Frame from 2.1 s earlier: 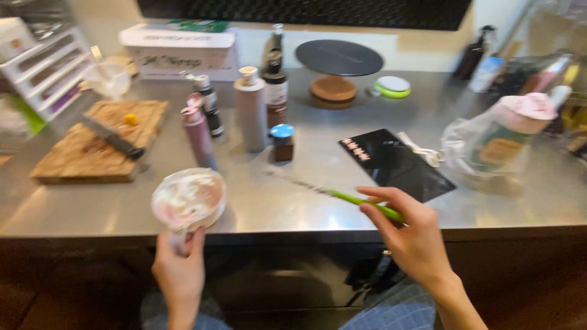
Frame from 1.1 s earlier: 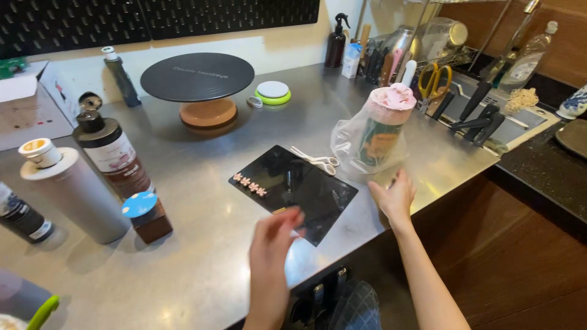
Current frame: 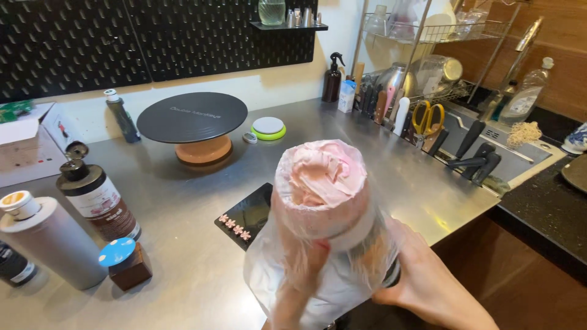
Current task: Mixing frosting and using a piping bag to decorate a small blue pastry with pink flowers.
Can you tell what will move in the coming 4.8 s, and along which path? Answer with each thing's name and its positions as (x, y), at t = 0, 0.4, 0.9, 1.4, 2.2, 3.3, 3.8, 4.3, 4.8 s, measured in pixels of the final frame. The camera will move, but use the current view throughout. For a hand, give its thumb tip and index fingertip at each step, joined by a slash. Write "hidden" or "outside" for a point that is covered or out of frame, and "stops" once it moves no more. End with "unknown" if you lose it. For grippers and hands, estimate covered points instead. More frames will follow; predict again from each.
piping bag with pink frosting: (319, 206) (182, 218) outside outside hidden hidden outside outside outside
clear plastic jar with green label: (367, 257) (394, 187) (381, 186) stops
left hand: (327, 246)/(290, 210) (244, 256)/(231, 236) outside/(136, 324) outside unknown
right hand: (363, 287)/(364, 215) (371, 215)/(387, 196) outside unknown

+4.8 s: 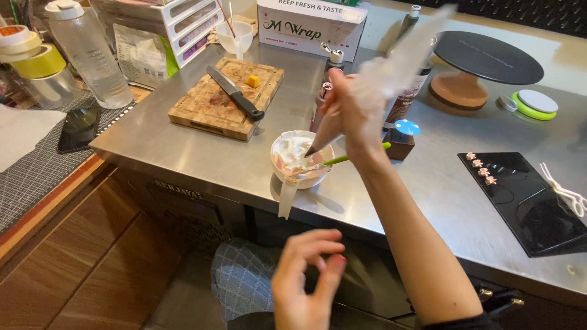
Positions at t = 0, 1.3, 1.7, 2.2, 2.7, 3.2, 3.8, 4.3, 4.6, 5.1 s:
piping bag with pink frosting: (349, 105) outside (561, 303) outside outside outside outside outside stops
blue flower nail: (407, 127) (407, 127) (407, 127) (398, 129) (450, 159) (459, 315) (458, 322) (465, 325) stops
left hand: (341, 254)/(343, 250) outside/(574, 304) (519, 310)/(569, 278) (404, 141)/(388, 130) (445, 171)/(450, 172) (446, 315)/(457, 316) (447, 319)/(448, 318) (453, 323)/(454, 323) stops
right hand: (337, 77)/(341, 95) outside/(550, 306) (586, 265)/(564, 279) outside outside outside outside outside outside outside

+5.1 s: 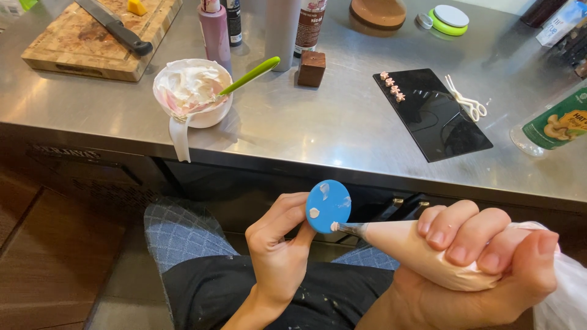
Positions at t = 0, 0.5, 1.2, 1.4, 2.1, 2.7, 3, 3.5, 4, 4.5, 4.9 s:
piping bag with pink frosting: (449, 255) (452, 257) (455, 257) (454, 257) (461, 258) (458, 248) (441, 248) (438, 251) (440, 252) (442, 254) (445, 255)
right hand: (546, 239)/(481, 268) (550, 242)/(485, 271) (553, 245)/(489, 273) (554, 243)/(490, 272) (566, 249)/(501, 271) (561, 232)/(486, 262) (531, 234)/(468, 262) (528, 232)/(466, 267) (533, 237)/(468, 271) (539, 239)/(473, 273) (545, 241)/(474, 275)

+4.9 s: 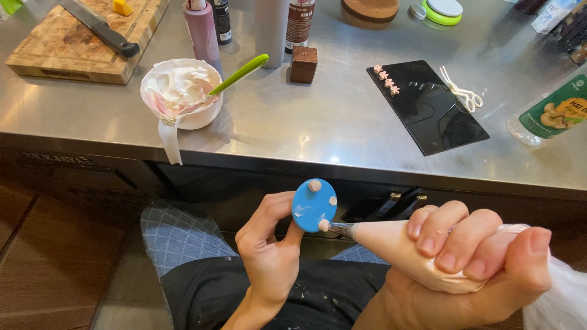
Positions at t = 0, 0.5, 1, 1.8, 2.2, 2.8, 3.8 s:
right hand: (540, 240)/(468, 276) (540, 241)/(470, 278) (550, 243)/(478, 276) (546, 243)/(467, 274) (528, 236)/(458, 273) (530, 236)/(458, 276) (538, 240)/(469, 278)

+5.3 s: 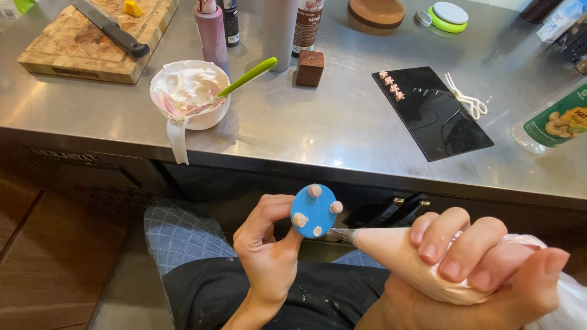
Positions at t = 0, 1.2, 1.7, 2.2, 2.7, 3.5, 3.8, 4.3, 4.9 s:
piping bag with pink frosting: (444, 265) (434, 263) (436, 265) (439, 267) (449, 266) (431, 247) (416, 248) (409, 256) (465, 268)
blue flower nail: (314, 211) (313, 211) (314, 211) (314, 211) (312, 211) (335, 162) (317, 155) (302, 158) (308, 205)
left hand: (312, 210)/(304, 213) (312, 211)/(304, 215) (311, 213)/(304, 214) (312, 212)/(303, 216) (309, 213)/(301, 216) (332, 173)/(339, 166) (316, 171)/(323, 147) (308, 170)/(304, 171) (306, 213)/(303, 209)
right hand: (559, 256)/(471, 286) (536, 248)/(462, 286) (541, 251)/(465, 290) (543, 253)/(467, 291) (559, 261)/(485, 290) (505, 211)/(465, 252) (486, 217)/(438, 254) (498, 244)/(433, 270) (585, 262)/(502, 281)

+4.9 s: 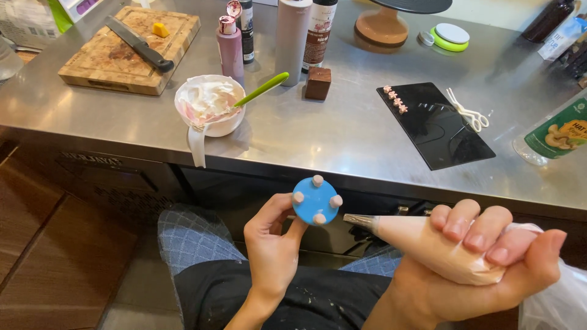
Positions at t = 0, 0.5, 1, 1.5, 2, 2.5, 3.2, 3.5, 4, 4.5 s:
left hand: (314, 209)/(311, 204) (316, 215)/(312, 215) stops
right hand: (554, 238)/(486, 260) (555, 246)/(483, 268) (550, 247)/(481, 269) (549, 251)/(477, 279) (551, 253)/(479, 280) (551, 250)/(482, 278) (546, 247)/(479, 274) stops

